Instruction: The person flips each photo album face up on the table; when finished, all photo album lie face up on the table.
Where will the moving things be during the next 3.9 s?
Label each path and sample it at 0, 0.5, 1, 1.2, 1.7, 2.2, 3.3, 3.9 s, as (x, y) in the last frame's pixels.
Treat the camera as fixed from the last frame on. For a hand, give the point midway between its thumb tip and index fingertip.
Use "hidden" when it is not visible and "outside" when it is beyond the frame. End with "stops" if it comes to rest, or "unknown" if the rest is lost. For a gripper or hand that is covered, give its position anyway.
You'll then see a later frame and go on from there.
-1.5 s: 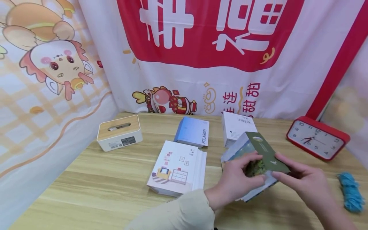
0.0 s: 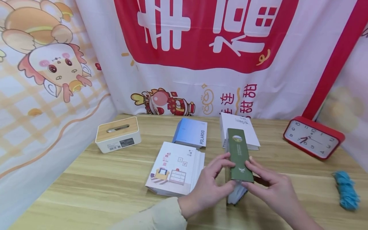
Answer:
green photo album with landscape painting cover: (238, 164) (230, 165) (224, 163) (223, 164) (223, 166) (233, 171) (240, 172) (236, 171)
left hand: (233, 173) (230, 176) (233, 172) (231, 173) (227, 170) (226, 176) (225, 189) (218, 189)
right hand: (240, 171) (232, 171) (227, 177) (226, 179) (231, 182) (244, 185) (246, 190) (238, 190)

